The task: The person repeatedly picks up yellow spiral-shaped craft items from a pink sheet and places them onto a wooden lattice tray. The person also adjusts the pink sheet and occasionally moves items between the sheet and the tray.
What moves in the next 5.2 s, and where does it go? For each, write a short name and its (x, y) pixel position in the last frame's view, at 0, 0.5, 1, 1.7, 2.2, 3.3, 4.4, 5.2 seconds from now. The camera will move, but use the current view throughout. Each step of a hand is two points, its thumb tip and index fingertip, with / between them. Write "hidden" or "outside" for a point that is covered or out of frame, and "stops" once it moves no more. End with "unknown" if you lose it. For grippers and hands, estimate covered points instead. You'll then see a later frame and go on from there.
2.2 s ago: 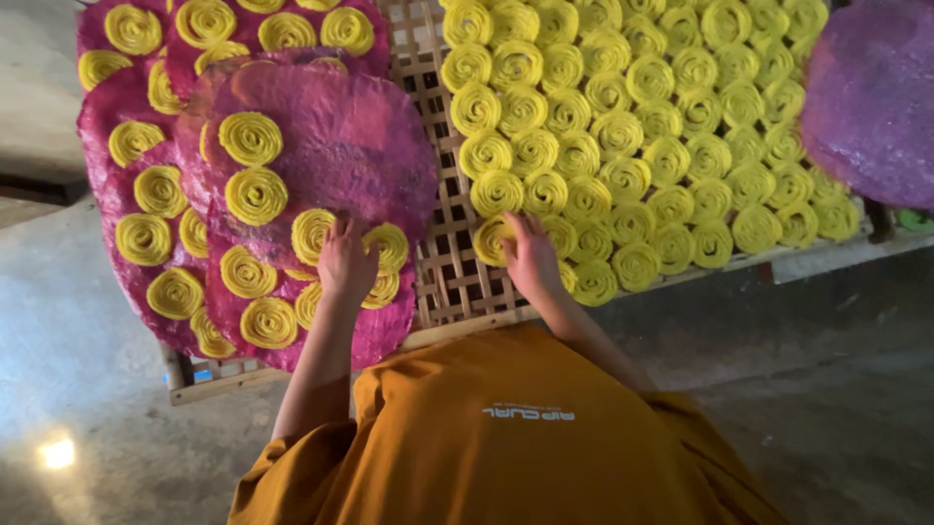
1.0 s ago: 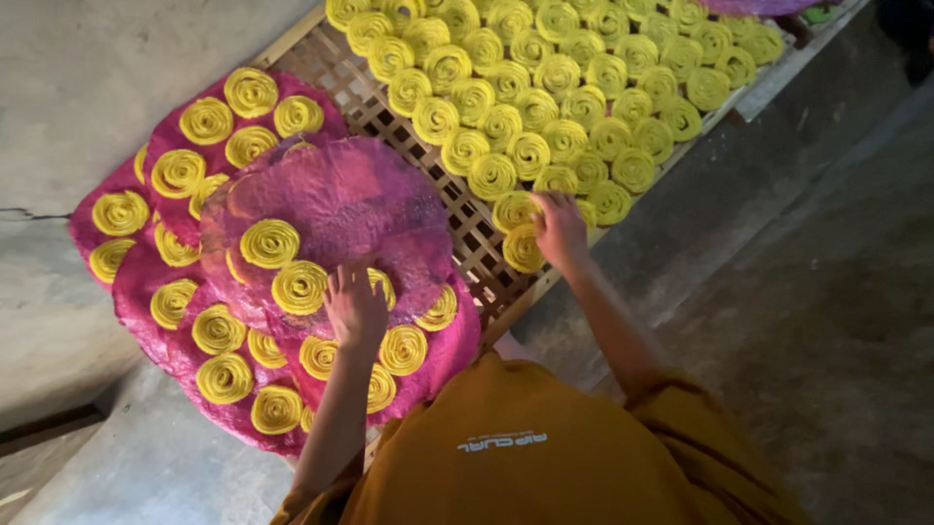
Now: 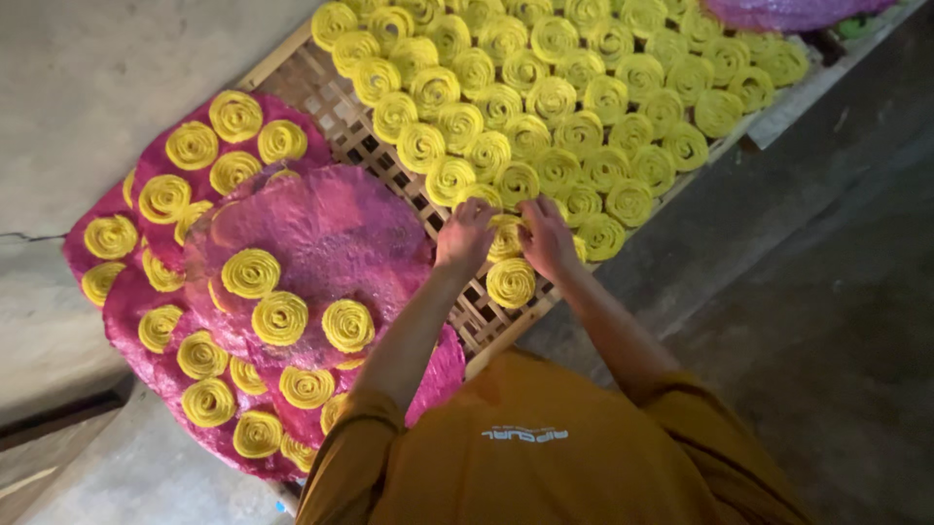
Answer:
yellow spiral: (511, 283) (505, 281) (515, 266) (504, 257) stops
yellow spiral: (347, 325) (349, 308) (359, 322) (529, 288) (523, 301) (518, 276) stops
yellow spiral: (280, 318) (280, 318) (280, 318) (280, 318) (273, 300) (362, 162) (285, 35) (285, 35)
yellow spiral: (251, 273) (251, 273) (251, 273) (251, 273) (251, 273) (251, 273) (253, 166) (308, 84)
left hand: (496, 231)/(499, 208) (366, 300)/(351, 273) (358, 320)/(347, 307) (414, 336)/(408, 309) (297, 284)/(256, 275) (296, 261)/(272, 239) (268, 178)/(243, 168) (292, 192)/(268, 167)
right hand: (520, 225)/(522, 209) (512, 281)/(521, 268) (515, 273)/(522, 254) (537, 288)/(545, 264) (524, 282)/(524, 259) (359, 164)/(370, 164) (274, 133)/(273, 162) (314, 78)/(304, 53)

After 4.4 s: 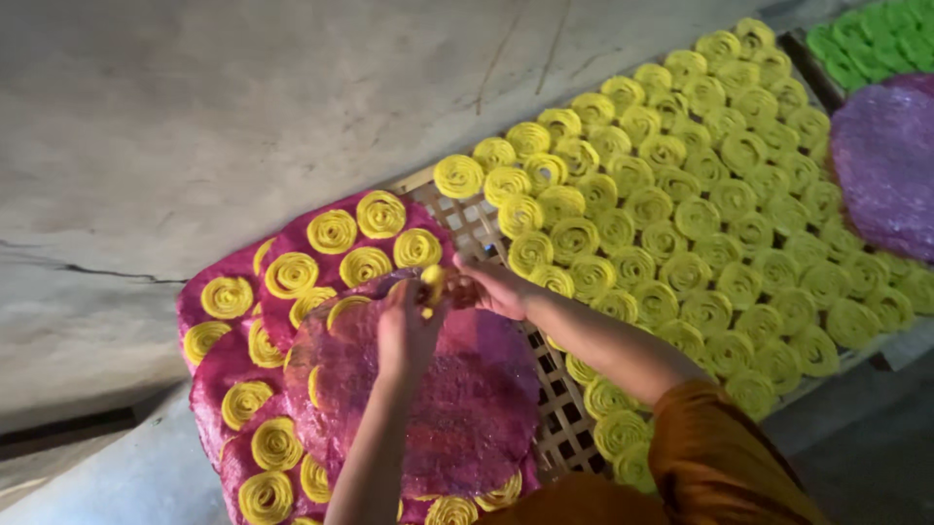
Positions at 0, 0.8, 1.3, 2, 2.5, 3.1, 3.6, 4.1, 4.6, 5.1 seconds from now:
yellow spiral: (432, 284) (479, 208) (505, 196) stops
translucent purple-pink sheet: (420, 386) (420, 386) (442, 380) (903, 180) (849, 196) stops
yellow spiral: hidden hidden hidden (506, 304) (506, 304) (478, 273) (517, 224) stops
round pink sheet: outside outside outside outside outside outside outside (436, 455) (432, 448) (433, 344)
left hand: (445, 302)/(426, 287) (445, 306)/(433, 280) (454, 299)/(442, 282) (419, 425)/(398, 414) (469, 398)/(442, 379) (350, 388)/(327, 373) (352, 391)/(334, 376) (368, 427)/(334, 415) (360, 449)/(356, 441) (354, 361)/(342, 356)
right hand: (460, 261)/(446, 282) (487, 207)/(486, 185) (477, 302)/(466, 295) outside (648, 301)/(643, 286) (489, 270)/(491, 269) (523, 217)/(528, 201) (498, 354)/(503, 343) (515, 347)/(513, 325) (521, 302)/(526, 295)

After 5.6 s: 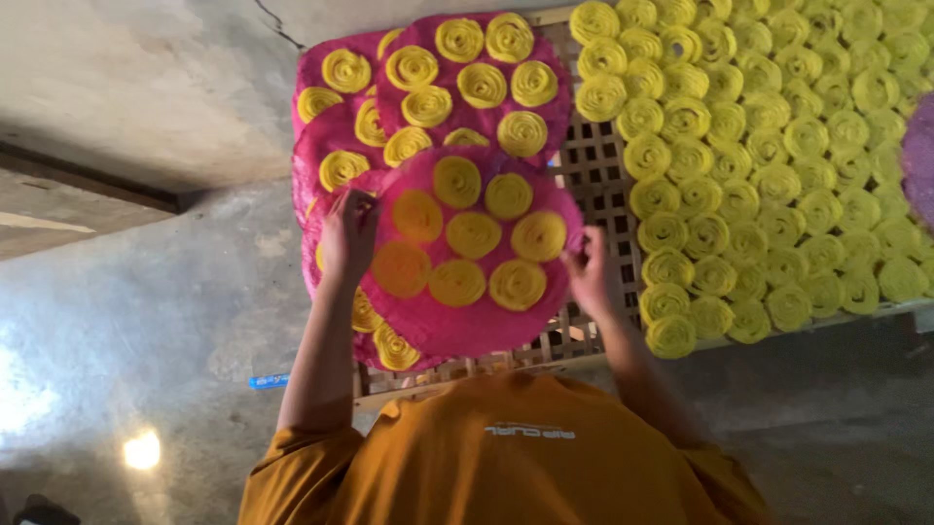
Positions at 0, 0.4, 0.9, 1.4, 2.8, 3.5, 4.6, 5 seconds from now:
yellow spiral: (539, 236) (526, 241) (597, 132) (623, 118) (656, 103) stops
yellow spiral: (508, 195) (508, 195) (508, 195) (547, 194) (671, 143) stops
yellow spiral: (457, 181) (457, 181) (457, 181) (457, 181) (476, 155) (618, 172) (726, 181) (726, 181)
yellow spiral: (473, 233) (473, 233) (473, 233) (473, 233) (473, 233) (473, 233) (588, 213) (689, 225)
yellow spiral: (517, 284) (517, 284) (517, 284) (517, 284) (517, 284) (517, 284) (517, 284) (551, 271)
left hand: (376, 209)/(368, 199) (469, 211)/(466, 192) (501, 198)/(493, 177) (533, 193)/(528, 177) (425, 179)/(397, 145) (525, 219)/(517, 194) (504, 249)/(498, 249) (489, 280)/(497, 251)
right hand: (565, 247)/(576, 234) (532, 258)/(532, 249) (599, 138)/(604, 130) (608, 143)/(630, 119) (515, 219)/(511, 214) (535, 204)/(531, 191) (560, 241)/(534, 255) (601, 241)/(613, 224)

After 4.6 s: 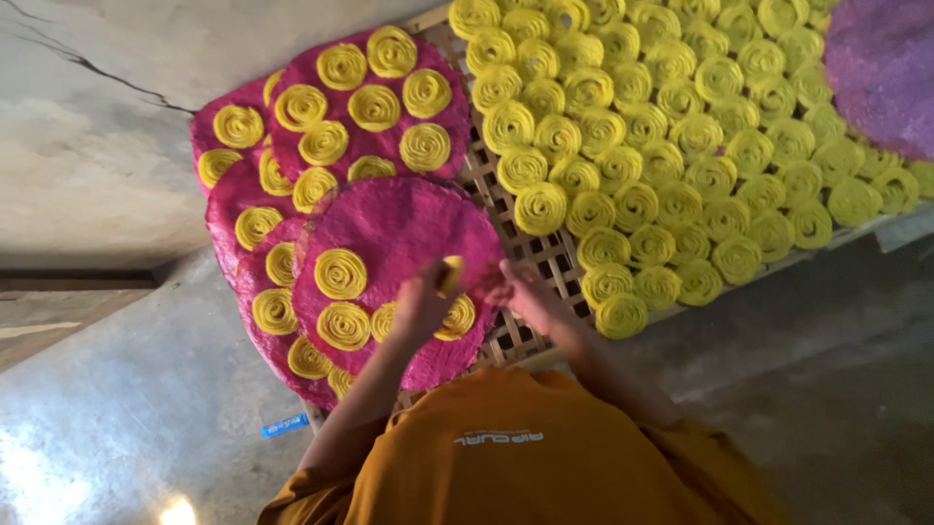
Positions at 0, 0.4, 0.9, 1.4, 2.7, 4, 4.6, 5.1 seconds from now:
yellow spiral: (450, 276) (560, 260) (598, 272) (598, 272) (598, 272) hidden hidden hidden
yellow spiral: (454, 316) (461, 318) (498, 335) (584, 293) (588, 236) hidden hidden hidden
yellow spiral: (388, 324) (388, 324) (388, 324) (437, 324) (595, 302) hidden hidden hidden
yellow spiral: (340, 274) (340, 274) (340, 274) (340, 274) (391, 260) outside outside outside
round pink sheet: (368, 109) (368, 109) (368, 109) (368, 109) (368, 109) (368, 109) (349, 102) (330, 120)
left hand: (453, 283)/(449, 283) (451, 314)/(451, 283) (498, 331)/(493, 319) (429, 321)/(421, 287) (400, 257)/(374, 235) (306, 156)/(293, 158) (273, 121)/(272, 122) unknown
right hand: (504, 264)/(486, 281) (555, 248)/(564, 227) (518, 319)/(499, 328) (585, 284)/(597, 253) (590, 303)/(608, 280) (427, 2)/outside (437, 82)/(440, 80) (450, 79)/(455, 81)

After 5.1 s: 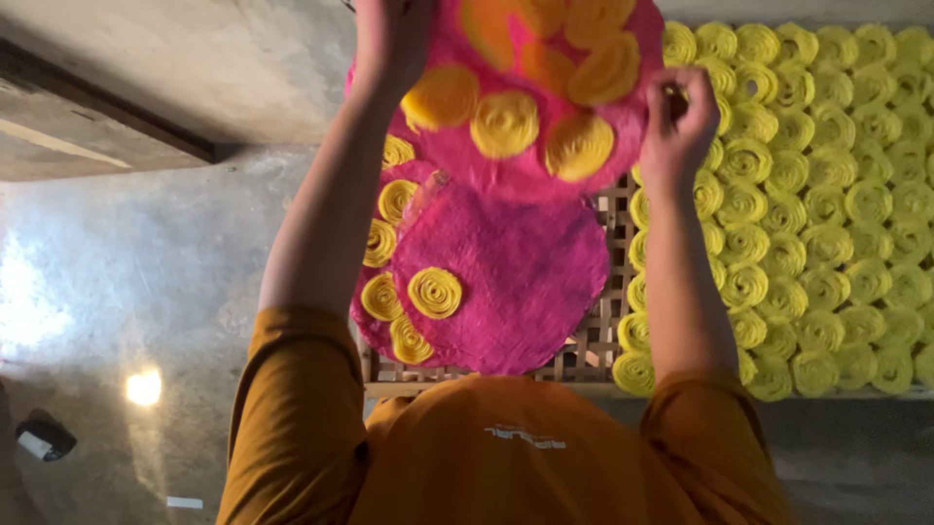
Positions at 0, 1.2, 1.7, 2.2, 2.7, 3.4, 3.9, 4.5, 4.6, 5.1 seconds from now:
round pink sheet: (518, 80) (604, 160) stops
yellow spiral: hidden (654, 106) (644, 65) (662, 49) (662, 49) (667, 36) (714, 3) stops
yellow spiral: (509, 32) (509, 32) (516, 186) (600, 147) (650, 102) (646, 106) (655, 91) (726, 31) stops
yellow spiral: (458, 54) (458, 54) (458, 54) (458, 54) (464, 190) (457, 193) (465, 187) (593, 132) (617, 120) (678, 98)
right hand: (652, 86)/(654, 90) (668, 88)/(672, 79) (657, 64)/(676, 38) (630, 129)/(620, 131) (667, 88)/(690, 59) (663, 47)/(675, 31) (665, 91)/(674, 80) (605, 136)/(590, 138) (619, 131)/(613, 127) (663, 123)/(678, 100)

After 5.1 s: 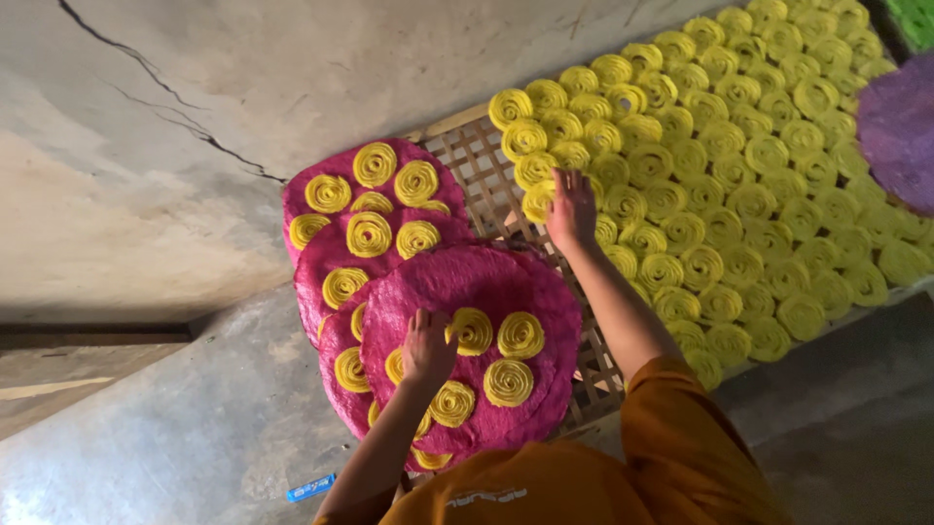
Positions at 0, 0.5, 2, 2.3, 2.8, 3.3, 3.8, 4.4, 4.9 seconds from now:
yellow spiral: (541, 201) (559, 190) stops
yellow spiral: (468, 331) (521, 270) (570, 215) stops
yellow spiral: (520, 335) (520, 335) (568, 249) (588, 244) stops
yellow spiral: (508, 382) (508, 382) (517, 361) (542, 340) (597, 281) stops
yellow spiral: (401, 366) (401, 366) (401, 366) (401, 366) (443, 348) (436, 333) (547, 339) (614, 318) (614, 318)
yellow spiral: (451, 403) (451, 403) (451, 403) (451, 403) (451, 403) (451, 403) (451, 403) (507, 394) (622, 369)
left hand: (454, 336)/(444, 320) (504, 318)/(493, 297) (508, 363)/(506, 341) (541, 354)/(535, 336) (426, 336)/(414, 309) (425, 333)/(405, 319) (504, 369)/(496, 345) (493, 373)/(487, 364) (437, 382)/(435, 347)
right hand: (552, 201)/(555, 180) (533, 268)/(527, 264) (572, 250)/(585, 223) (565, 335)/(550, 340) (599, 280)/(614, 263) (501, 333)/(500, 325) (554, 331)/(549, 320) (586, 348)/(593, 335) (606, 351)/(614, 340)

